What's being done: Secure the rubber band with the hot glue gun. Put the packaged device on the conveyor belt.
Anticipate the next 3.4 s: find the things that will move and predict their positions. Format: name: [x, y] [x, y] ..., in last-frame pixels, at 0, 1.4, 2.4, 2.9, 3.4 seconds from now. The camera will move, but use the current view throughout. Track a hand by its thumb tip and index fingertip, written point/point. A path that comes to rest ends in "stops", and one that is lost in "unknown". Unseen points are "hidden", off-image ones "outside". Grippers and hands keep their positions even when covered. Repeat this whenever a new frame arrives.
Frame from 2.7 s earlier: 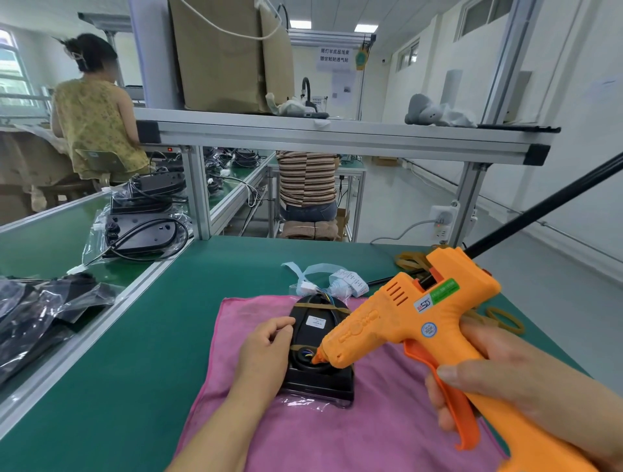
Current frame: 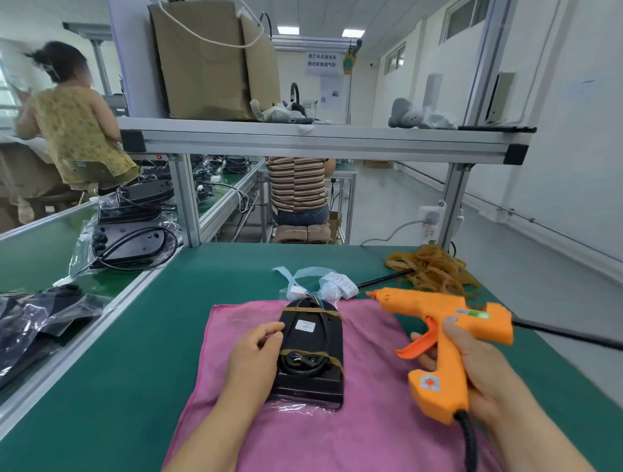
orange hot glue gun: [446, 326] [438, 338] [438, 338] hidden hidden
black device with rubber-banded cable: [310, 352] [303, 338] [24, 228] outside outside
left hand: [277, 335]/[289, 326] [278, 322]/[292, 317] outside outside outside
right hand: [436, 324]/[422, 328] [327, 323]/[315, 325] [90, 199]/[89, 223] outside outside

